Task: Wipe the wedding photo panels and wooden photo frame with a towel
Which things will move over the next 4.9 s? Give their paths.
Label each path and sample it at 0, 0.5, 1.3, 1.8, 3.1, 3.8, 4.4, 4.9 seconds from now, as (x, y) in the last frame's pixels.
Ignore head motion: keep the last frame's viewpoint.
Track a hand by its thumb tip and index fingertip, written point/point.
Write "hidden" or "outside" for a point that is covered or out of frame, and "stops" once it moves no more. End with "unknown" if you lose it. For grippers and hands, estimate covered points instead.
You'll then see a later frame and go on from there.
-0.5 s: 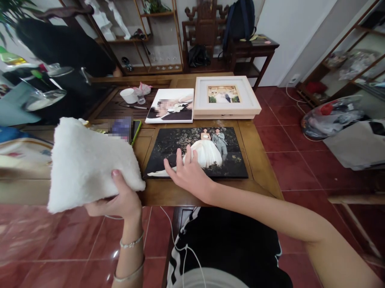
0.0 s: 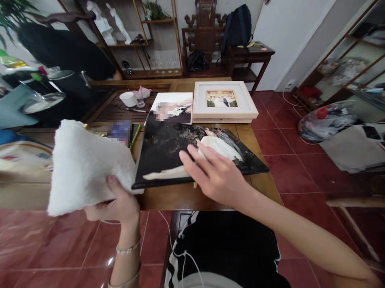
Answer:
white towel: (136, 159) (182, 151) (170, 158) (169, 155) (169, 153) (163, 138) (168, 136) (161, 159)
large wedding photo panel with white back and stand: (196, 152) (239, 114) (202, 158) stops
right hand: (195, 169)/(177, 158) (240, 141)/(250, 121) (247, 167)/(249, 157) (240, 168)/(240, 160) (221, 148)/(218, 136) stops

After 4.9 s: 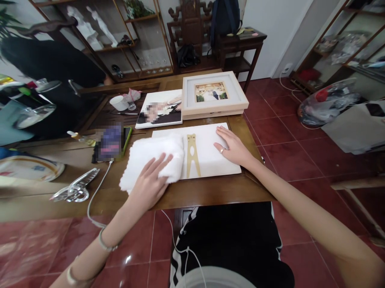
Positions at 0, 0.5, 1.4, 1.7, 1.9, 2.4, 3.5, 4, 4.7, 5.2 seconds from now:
white towel: (153, 160) (155, 156) (155, 175) (156, 143) (154, 136) (152, 177) (163, 172) (176, 128) (192, 176) (192, 129)
left hand: (167, 178)/(166, 185) (170, 171)/(170, 176) (167, 198)/(160, 212) (171, 162)/(169, 164) (170, 154)/(168, 156) (162, 201)/(154, 217) (178, 194)/(176, 201) (195, 135)/(191, 140) (205, 201)/(202, 207) (210, 142)/(213, 139)

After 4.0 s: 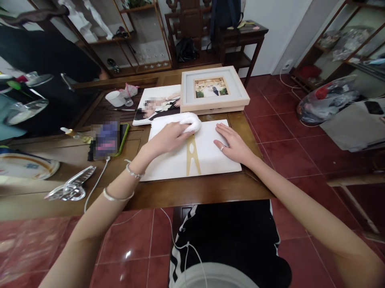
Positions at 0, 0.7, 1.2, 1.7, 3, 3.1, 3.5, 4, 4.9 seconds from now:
white towel: (174, 125) (191, 174) (191, 125) (197, 171) (196, 177) (192, 172) (204, 112) (191, 119) (188, 153)
left hand: (194, 133)/(190, 137) (204, 199)/(202, 205) (209, 140)/(212, 136) (214, 193)/(212, 192) (196, 207)/(211, 212) (186, 193)/(205, 201) (211, 127)/(221, 129) (196, 134)/(205, 136) (196, 175)/(206, 172)

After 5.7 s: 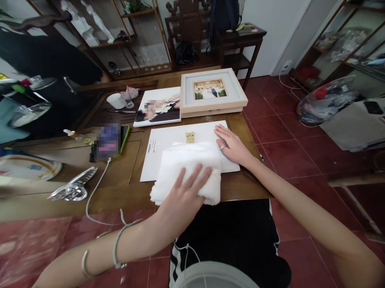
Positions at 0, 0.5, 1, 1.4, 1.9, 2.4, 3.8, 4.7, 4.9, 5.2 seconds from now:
white towel: (188, 170) (174, 130) (175, 174) (175, 133) (167, 129) (154, 175) (150, 148) (146, 162) (144, 149) (147, 130)
left hand: (199, 197)/(200, 199) (178, 147)/(187, 148) (179, 201)/(188, 206) (182, 149)/(191, 151) (175, 141)/(181, 146) (163, 195)/(167, 202) (166, 164)/(165, 167) (159, 185)/(152, 197) (158, 169)/(152, 177) (165, 144)/(164, 145)

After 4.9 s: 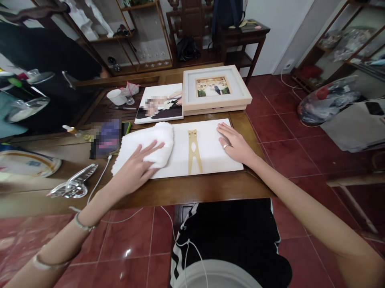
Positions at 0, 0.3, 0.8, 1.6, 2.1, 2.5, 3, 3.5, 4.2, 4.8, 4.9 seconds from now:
white towel: (146, 146) (149, 127) (148, 172) (162, 130) (158, 167) (164, 137) (179, 126) (186, 166) (186, 144) (190, 144) (188, 134)
left hand: (160, 167)/(154, 175) (167, 142)/(166, 143) (167, 191)/(162, 202) (183, 146)/(180, 145) (176, 189)/(175, 194) (183, 154)/(181, 158) (201, 136)/(199, 138) (198, 193)/(199, 195) (206, 162)/(205, 161) (207, 163)/(207, 162) (209, 152)/(206, 151)

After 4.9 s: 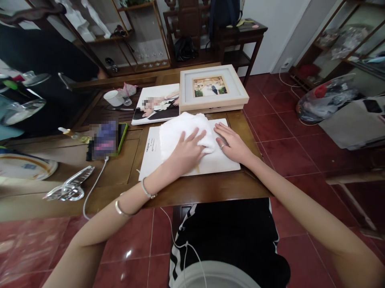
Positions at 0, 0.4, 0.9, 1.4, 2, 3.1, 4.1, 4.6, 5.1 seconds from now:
white towel: (185, 134) (190, 129) (193, 165) (191, 129) (197, 169) (215, 117) (172, 126) (189, 128) (183, 169)
left hand: (206, 152)/(204, 151) (208, 145)/(207, 145) (207, 189)/(208, 188) (214, 144)/(211, 142) (213, 192)/(214, 189) (236, 121)/(226, 127) (188, 141)/(194, 147) (203, 143)/(207, 140) (192, 198)/(197, 196)

